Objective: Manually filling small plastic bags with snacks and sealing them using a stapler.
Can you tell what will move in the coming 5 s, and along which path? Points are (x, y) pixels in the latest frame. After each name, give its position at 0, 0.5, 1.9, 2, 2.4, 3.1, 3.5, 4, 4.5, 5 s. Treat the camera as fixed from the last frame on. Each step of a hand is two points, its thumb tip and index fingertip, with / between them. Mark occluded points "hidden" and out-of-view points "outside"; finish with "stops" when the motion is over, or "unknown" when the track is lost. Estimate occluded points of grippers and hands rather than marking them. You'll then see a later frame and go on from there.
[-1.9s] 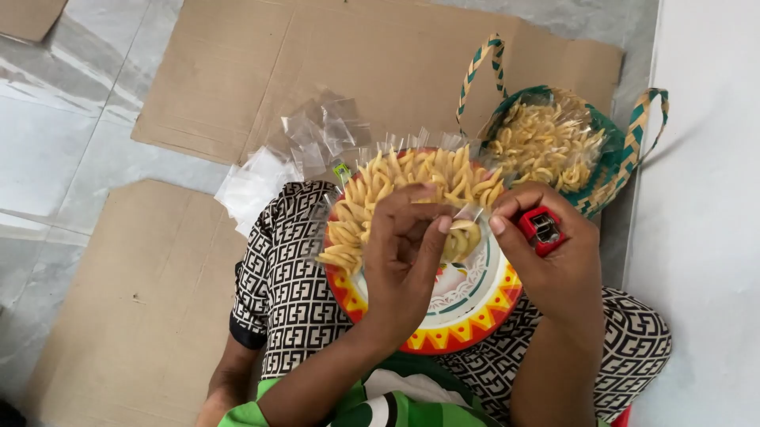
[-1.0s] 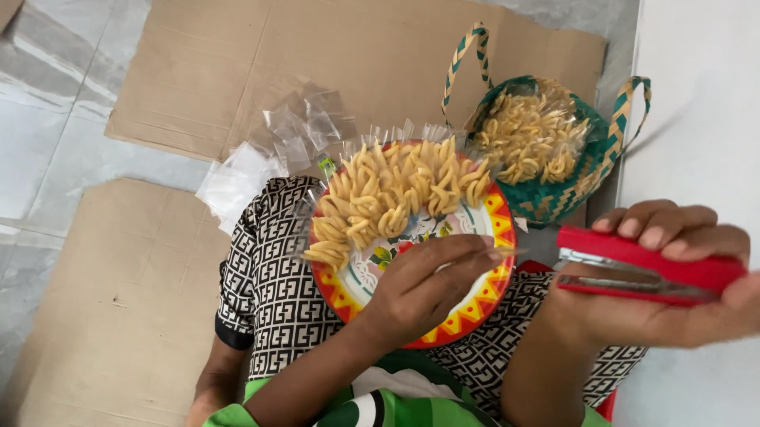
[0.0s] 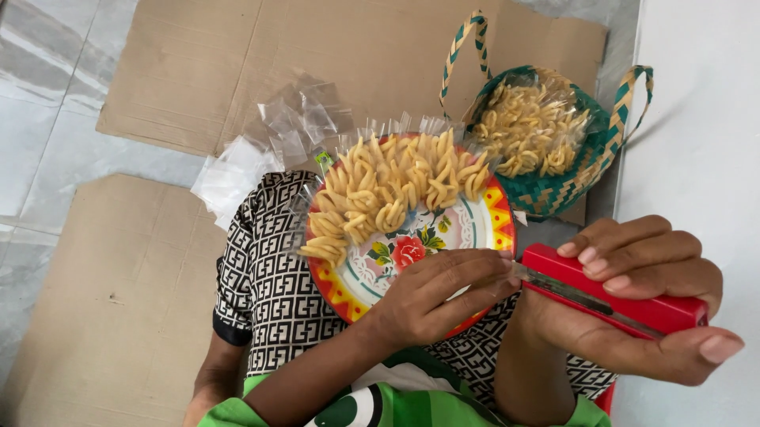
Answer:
red stapler: (612, 293) (599, 290) (549, 282) (555, 276) (575, 262) (552, 288) (553, 291) (552, 287) (547, 288) (538, 286)
small clear bag of yellow snacks: (499, 274) (495, 274) (474, 278) (479, 272) (486, 259) (480, 272) (477, 273) (474, 273) (471, 274) (471, 267)
left hand: (502, 296)/(511, 281) (496, 295)/(501, 280) (491, 288)/(492, 253) (494, 286)/(495, 249) (482, 273)/(490, 254) (484, 275)/(489, 258) (482, 280)/(490, 261) (485, 284)/(491, 266) (493, 292)/(491, 246) (489, 291)/(483, 254)
right hand: (718, 357)/(626, 281) (707, 345)/(603, 280) (619, 300)/(541, 280) (637, 297)/(549, 271) (672, 281)/(582, 251) (635, 358)/(560, 280) (639, 358)/(554, 282) (642, 346)/(552, 282) (640, 339)/(543, 286) (606, 315)/(524, 288)

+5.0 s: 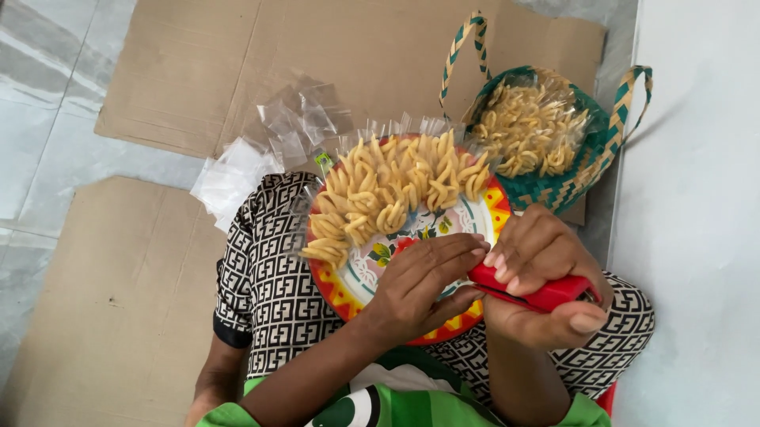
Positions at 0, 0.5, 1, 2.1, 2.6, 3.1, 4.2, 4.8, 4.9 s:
red stapler: (532, 287) (541, 268) (554, 228) (598, 167) (553, 171) (558, 169) (423, 211) (443, 219) (461, 228)
small clear bag of yellow snacks: (467, 269) (467, 263) (456, 240) (550, 161) (548, 155) (550, 156) hidden hidden hidden
small clear bag of yellow snacks: (391, 217) (391, 217) (391, 217) (391, 217) (391, 217) (391, 217) (391, 217) (398, 211) (406, 209)
left hand: (484, 292)/(478, 255) (476, 276)/(480, 246) (451, 251)/(460, 221) (212, 199)/(200, 186) (217, 183)/(206, 172) (216, 185)/(205, 172) (221, 188)/(209, 175) (221, 162)/(203, 144) (333, 191)/(317, 151)
right hand: (598, 316)/(518, 289) (604, 279)/(536, 262) (499, 234)/(499, 205) (576, 160)/(576, 157) (545, 171)/(553, 170) (554, 173)/(566, 168) (413, 218)/(396, 189) (415, 219)/(416, 210) (431, 221)/(432, 212)

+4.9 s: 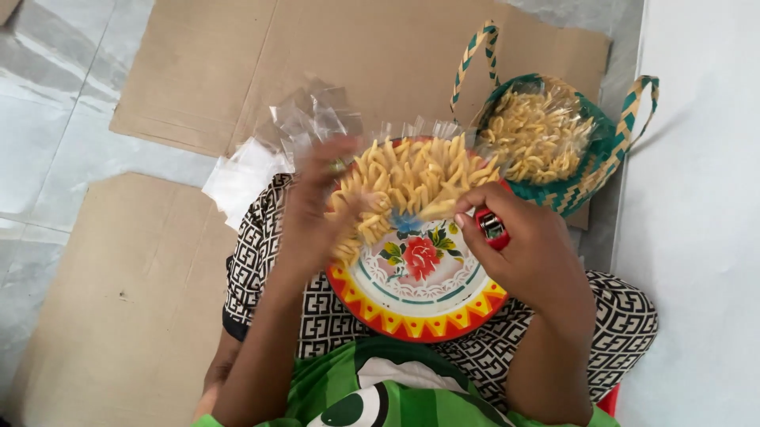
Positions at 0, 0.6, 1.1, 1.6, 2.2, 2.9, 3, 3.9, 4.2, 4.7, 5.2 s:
red stapler: (492, 228) (533, 224) (540, 223) (551, 224) (650, 303) (635, 311) (635, 311) (626, 300) (617, 286) (610, 270) (590, 284)
small clear bag of yellow snacks: (438, 209) (458, 225) (467, 235) (481, 241) (510, 277) (511, 290) (511, 290) (512, 287) (509, 284) (510, 275) (491, 270)
left hand: (368, 190)/(358, 150) (473, 239)/(475, 204) (454, 220)/(441, 196) (473, 246)/(490, 233) (515, 301)/(528, 281) (519, 303)/(529, 293) (517, 301)/(528, 294) (518, 306)/(525, 293) (517, 302)/(528, 285) (511, 301)/(517, 283) (502, 284)/(509, 275)
right hand: (462, 220)/(463, 212) (494, 226)/(500, 218) (496, 222)/(504, 216) (508, 221)/(512, 215) outside/(670, 295) (749, 411)/(645, 307) (751, 411)/(643, 307) (749, 373)/(623, 302) (736, 332)/(613, 292) (714, 284)/(611, 268) (698, 347)/(595, 273)

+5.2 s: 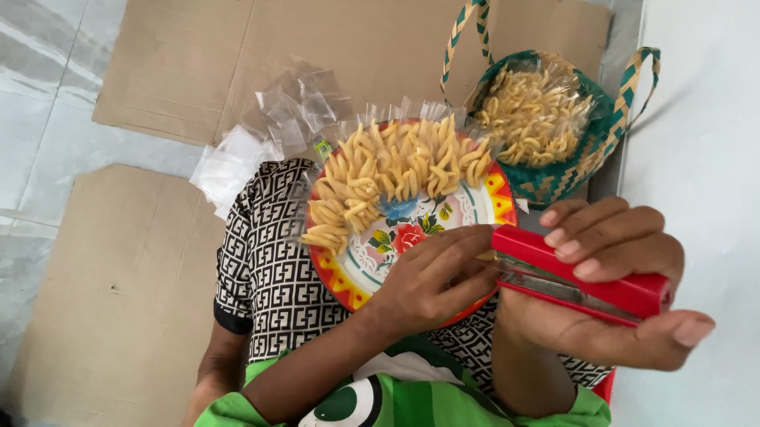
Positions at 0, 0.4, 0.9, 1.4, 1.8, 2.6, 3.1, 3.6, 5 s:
red stapler: (578, 276) (574, 271) (575, 269) (573, 269) (549, 264) (549, 251) (598, 221) (542, 203) (638, 155)
small clear bag of yellow snacks: (481, 259) (481, 261) (484, 262) (482, 263) (471, 262) (469, 253) (466, 233) (464, 215) (575, 150)
left hand: (491, 274)/(497, 264) (491, 273)/(490, 266) (492, 274)/(493, 264) (502, 283)/(505, 233) (489, 279)/(489, 237) (488, 269)/(488, 225) (466, 246)/(472, 207) (453, 234)/(449, 180) unknown
right hand: (693, 347)/(584, 264) (685, 318)/(582, 263) (689, 319)/(580, 263) (683, 315)/(570, 269) (649, 294)/(543, 264) (646, 267)/(549, 247) (693, 195)/(616, 192) (501, 208)/(504, 197) (607, 146)/(610, 143)

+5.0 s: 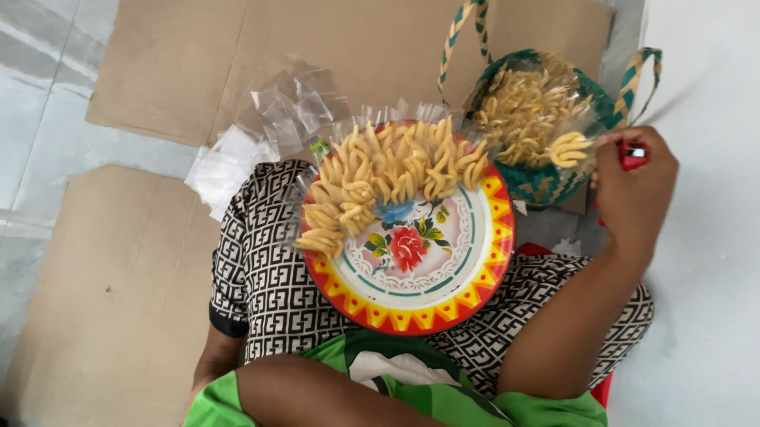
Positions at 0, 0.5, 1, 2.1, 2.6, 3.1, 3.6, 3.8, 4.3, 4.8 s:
red stapler: (633, 154) (568, 146) (497, 135) (500, 140) (525, 137) (577, 150) (417, 229) (432, 226) (454, 243) (536, 255)
small clear bag of yellow snacks: (570, 149) (528, 140) (477, 129) hidden hidden hidden hidden hidden hidden hidden
small clear bag of yellow snacks: (318, 242) (318, 242) (318, 242) (318, 242) (318, 242) (318, 242) (318, 242) (318, 242) (324, 243) (448, 258)
right hand: (602, 145)/(605, 142) (547, 142)/(547, 140) (482, 136)/(486, 135) (481, 141)/(492, 139) (515, 134)/(517, 133) (541, 139)/(544, 132) (396, 235)/(392, 216) (408, 228)/(405, 211) (418, 247)/(413, 225) (479, 250)/(489, 240)

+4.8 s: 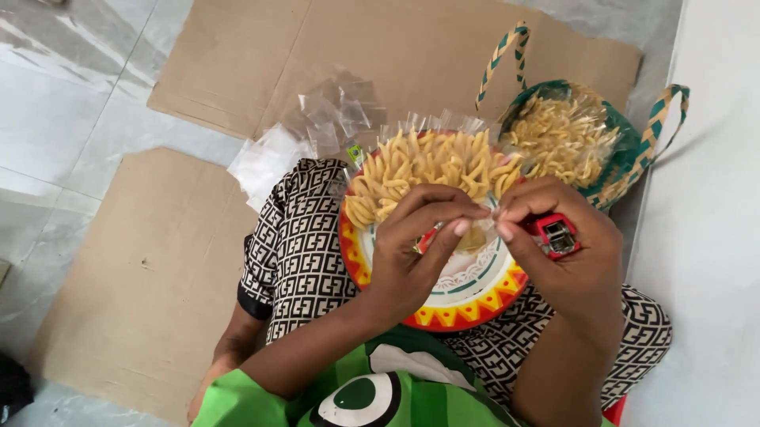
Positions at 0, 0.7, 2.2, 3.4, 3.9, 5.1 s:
red stapler: (555, 235) (568, 213) (639, 249) (628, 249) (627, 246) (607, 235)
small clear bag of yellow snacks: (471, 235) (487, 233) (523, 251) stops
left hand: (465, 226)/(478, 214) (482, 227)/(499, 214) (514, 263)/(531, 256) (522, 276)/(532, 266) (520, 274)/(530, 264) (516, 273)/(527, 262)
right hand: (501, 230)/(512, 219) (519, 205)/(529, 195) outside/(645, 227) (735, 281)/(623, 239) (736, 276)/(621, 233) (701, 246)/(602, 222)

